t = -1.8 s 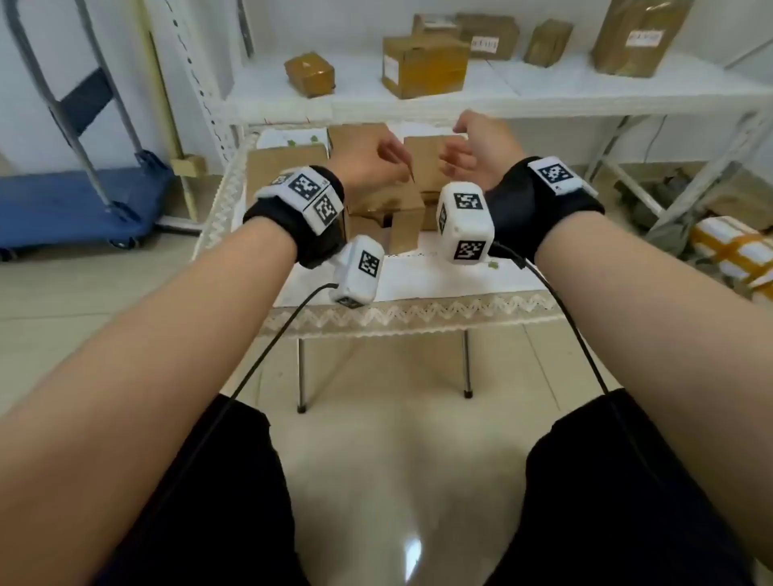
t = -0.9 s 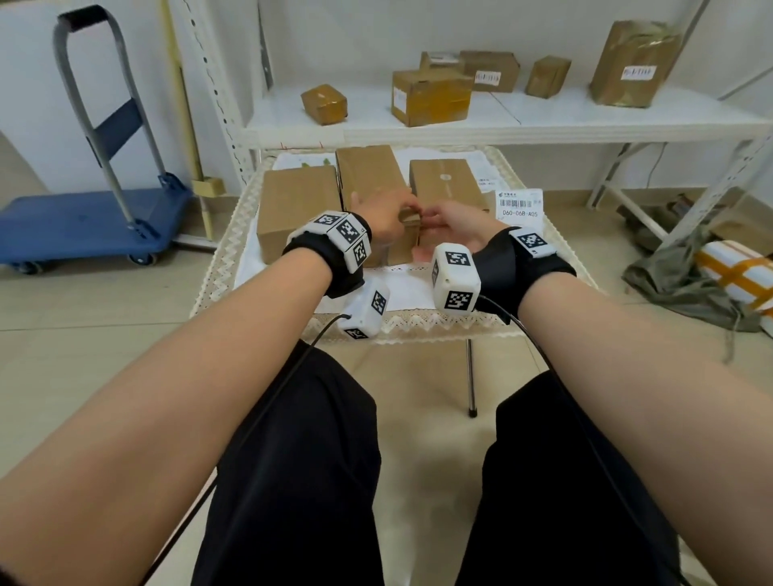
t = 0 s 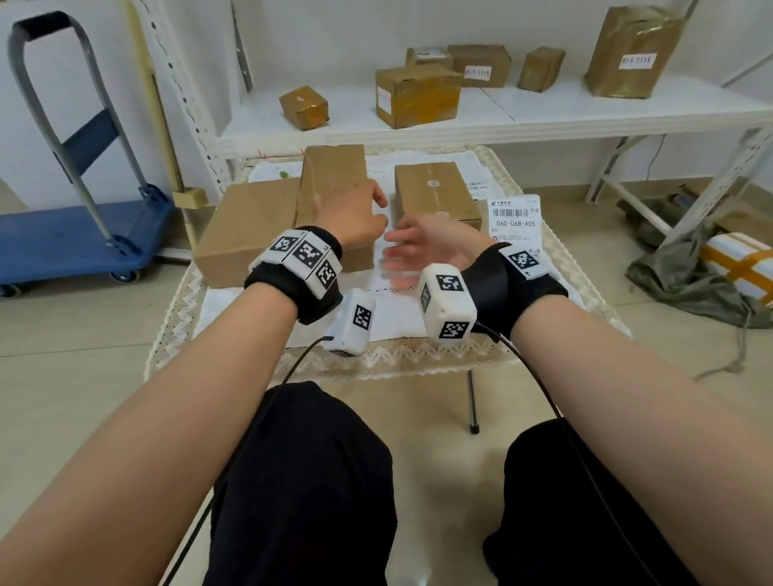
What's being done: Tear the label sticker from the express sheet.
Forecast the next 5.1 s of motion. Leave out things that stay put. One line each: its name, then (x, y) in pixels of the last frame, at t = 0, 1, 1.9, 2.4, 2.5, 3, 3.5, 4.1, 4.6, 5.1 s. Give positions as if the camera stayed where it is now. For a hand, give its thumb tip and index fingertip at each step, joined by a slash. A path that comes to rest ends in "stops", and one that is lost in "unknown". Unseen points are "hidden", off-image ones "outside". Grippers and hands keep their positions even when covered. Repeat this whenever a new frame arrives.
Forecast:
white printed label sticker: (515, 225) (524, 238) (501, 248) (499, 252) (495, 253) (509, 255) (512, 259) (510, 258) (544, 194) (513, 216)
express sheet backing strip: (515, 227) (526, 245) (503, 254) (501, 258) (496, 258) (510, 260) (512, 263) (510, 264) (552, 194) (542, 201)
left hand: (377, 214)/(385, 206) (497, 221)/(483, 222) (488, 210)/(485, 177) (503, 215)/(503, 198) (502, 215)/(499, 198) (498, 209)/(498, 199) (506, 213)/(506, 205) (531, 212)/(519, 208) (525, 205)/(509, 207) (513, 203)/(513, 203)
right hand: (392, 227)/(384, 240) (568, 201)/(568, 196) (505, 223)/(502, 218) (508, 212)/(504, 217) (510, 213)/(502, 217) (529, 217)/(513, 212) (507, 215)/(501, 216) (519, 200)/(507, 206) (520, 212)/(513, 209) (513, 216)/(517, 213)

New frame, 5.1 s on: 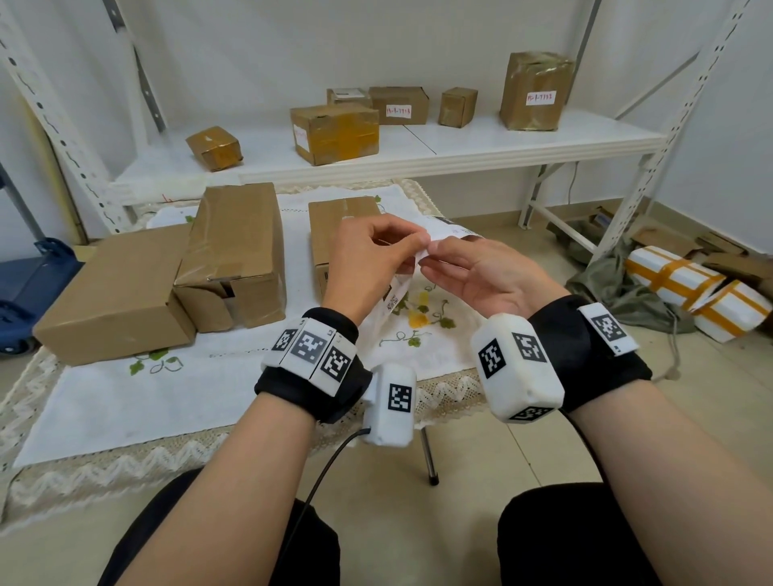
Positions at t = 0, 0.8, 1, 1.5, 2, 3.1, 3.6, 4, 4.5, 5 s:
white printed label sticker: (417, 251) (414, 281) (415, 270) (421, 264) (421, 249) (408, 250) (418, 249) (421, 251) (423, 244) (407, 238)
express sheet backing strip: (442, 233) (408, 297) (427, 261) (437, 255) (445, 248) (434, 256) (447, 255) (445, 270) (445, 273) (451, 250)
left hand: (422, 236)/(423, 235) (426, 246)/(428, 241) (418, 241)/(431, 237) (425, 237)/(440, 238) (434, 246)/(430, 233) (414, 249)/(417, 226) (432, 249)/(430, 231) (430, 258)/(435, 235) (428, 256)/(435, 236) (417, 229)/(410, 228)
right hand: (425, 250)/(429, 246) (424, 250)/(420, 251) (432, 250)/(428, 247) (427, 249)/(425, 250) (432, 254)/(430, 251) (430, 273)/(422, 259) (428, 252)/(435, 253) (438, 245)/(433, 249) (449, 259)/(443, 264) (434, 241)/(437, 244)

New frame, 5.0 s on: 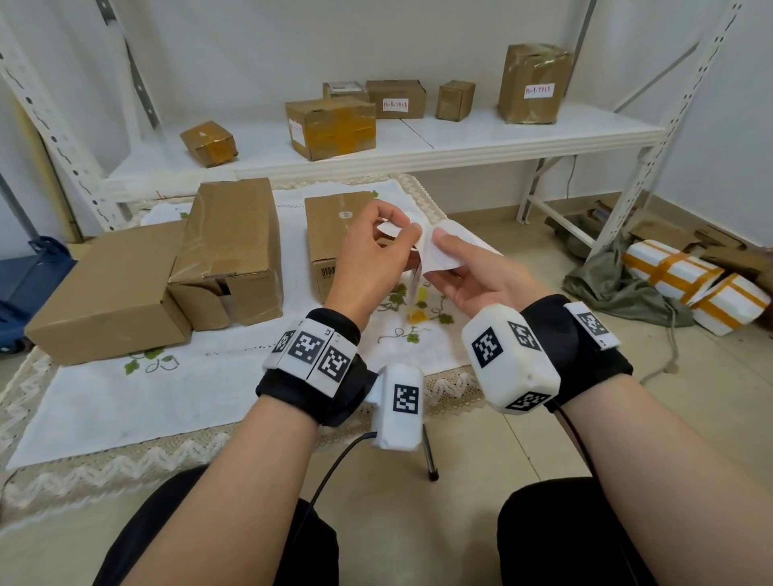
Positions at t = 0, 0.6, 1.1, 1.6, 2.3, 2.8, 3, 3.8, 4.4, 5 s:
white printed label sticker: (405, 233) (397, 230) (390, 221) (391, 220) (386, 219) (384, 221) (386, 224) (380, 222) (380, 230) (407, 247)
express sheet backing strip: (449, 245) (451, 240) (455, 232) (459, 227) (456, 226) (454, 227) (456, 229) (454, 228) (412, 248) (441, 299)
left hand: (415, 224)/(408, 223) (423, 257)/(400, 214) (413, 244)/(387, 203) (411, 243)/(384, 200) (405, 238)/(376, 200) (397, 238)/(368, 203) (399, 242)/(371, 204) (390, 240)/(361, 200) (385, 254)/(374, 198) (391, 276)/(423, 222)
right hand: (432, 236)/(435, 239) (422, 262)/(426, 252) (425, 242)/(431, 250) (422, 249)/(428, 252) (439, 228)/(423, 248) (426, 259)/(426, 252) (422, 262)/(421, 252) (420, 264)/(420, 250) (414, 221)/(430, 275) (430, 261)/(427, 255)

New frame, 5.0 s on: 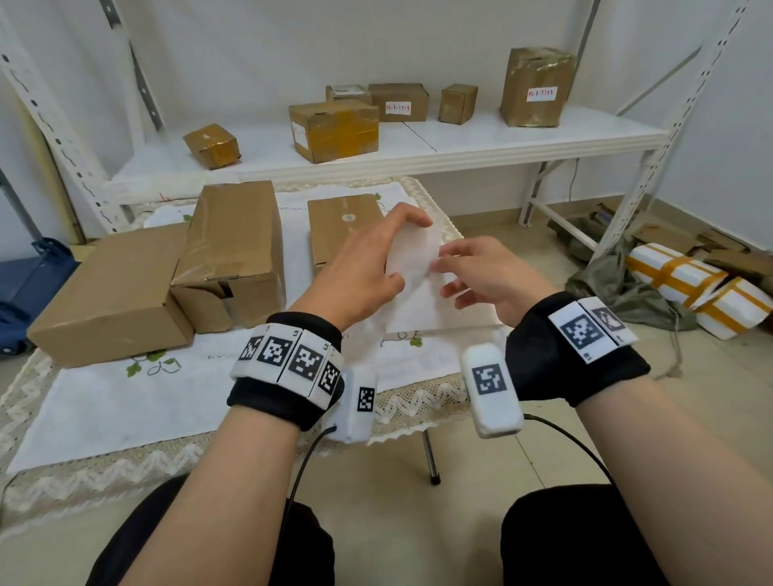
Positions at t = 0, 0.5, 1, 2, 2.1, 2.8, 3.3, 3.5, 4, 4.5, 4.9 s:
white printed label sticker: (411, 250) (401, 234) (395, 221) (375, 223) (374, 223) (345, 211) (422, 198) (451, 201) (445, 191) (375, 154) (375, 146)
express sheet backing strip: (444, 302) (434, 290) (431, 282) (432, 272) (435, 272) (452, 268) (471, 255) (476, 263) (475, 259) (475, 247) (482, 241)
left hand: (395, 279)/(427, 225) (397, 261)/(399, 198) (396, 249)/(381, 187) (372, 232)/(348, 189) (372, 231)/(345, 186) (343, 217)/(301, 173) (397, 220)/(394, 219) (429, 229)/(427, 225) (421, 217)/(423, 216) (368, 180)/(366, 183) (361, 170)/(367, 171)
right hand: (433, 264)/(431, 258) (430, 258)/(434, 266) (432, 235)/(437, 263) (444, 242)/(440, 249) (447, 242)/(444, 250) (459, 231)/(460, 238) (460, 199)/(457, 215) (466, 217)/(464, 239) (473, 222)/(505, 250) (497, 234)/(497, 250) (510, 225)/(478, 223)

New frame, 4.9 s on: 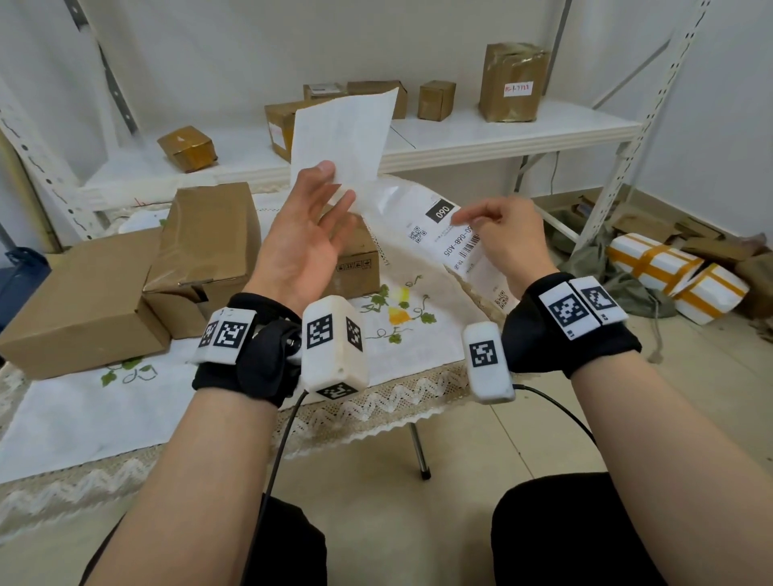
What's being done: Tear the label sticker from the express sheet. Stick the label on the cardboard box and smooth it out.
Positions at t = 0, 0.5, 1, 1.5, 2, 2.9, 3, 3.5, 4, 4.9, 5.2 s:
white printed label sticker: (343, 145) (339, 150) (340, 154) (341, 154) (332, 154) (308, 186) (300, 190) (272, 212) (259, 185) (289, 173) (306, 202)
express sheet backing strip: (440, 237) (422, 244) (419, 247) (433, 248) (426, 270) (403, 300) stops
small taped cardboard box with barcode: hidden hidden hidden hidden hidden (321, 253) (320, 256) (334, 279) (328, 298) (324, 311) (324, 311)
left hand: (330, 169)/(337, 170) (327, 173)/(335, 176) (329, 176)/(336, 182) (330, 175)/(334, 180) (323, 174)/(326, 180) (301, 192)/(290, 202) (297, 194)/(287, 204) (299, 208)/(295, 227) (265, 193)/(268, 200) (283, 207)/(252, 191) (292, 222)/(266, 203)
right hand: (483, 220)/(452, 219) (450, 234)/(426, 221) (432, 281)/(460, 240) (462, 247)/(458, 252) (447, 273)/(442, 276) (359, 238)/(357, 245) (358, 242)/(354, 250) (365, 246)/(362, 260) (357, 285)/(368, 286) (371, 201)/(367, 204) (366, 178)/(350, 206)

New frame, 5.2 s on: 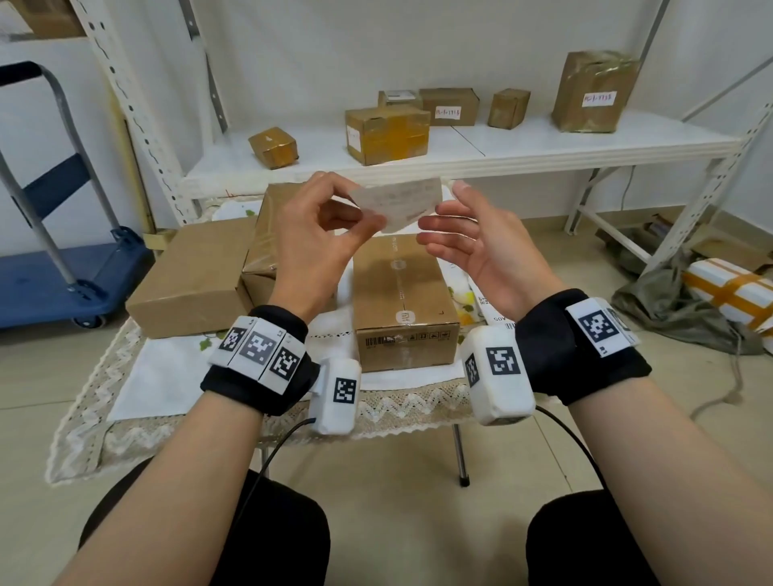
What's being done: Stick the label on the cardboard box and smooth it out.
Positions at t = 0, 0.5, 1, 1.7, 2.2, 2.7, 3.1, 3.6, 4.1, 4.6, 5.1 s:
white printed label sticker: (399, 203) (398, 245) (407, 228) (397, 228) (410, 203) (407, 208) (405, 222) (404, 228) (399, 246) (402, 255) (399, 262)
left hand: (383, 220)/(364, 201) (383, 237)/(370, 222) (357, 214)/(356, 193) (352, 211)/(344, 185) (382, 240)/(365, 215) (382, 237)/(364, 217) (392, 244)/(377, 223) (372, 212)/(375, 236) (371, 245)/(368, 243) (374, 253)/(367, 253) (371, 261)/(365, 259)
right hand: (455, 184)/(435, 209) (434, 226)/(434, 221) (438, 224)/(438, 211) (455, 191)/(434, 219) (434, 214)/(430, 210) (446, 205)/(432, 207) (431, 214)/(426, 217) (429, 234)/(430, 227) (424, 246)/(427, 240) (424, 250)/(429, 248) (418, 259)/(442, 249)

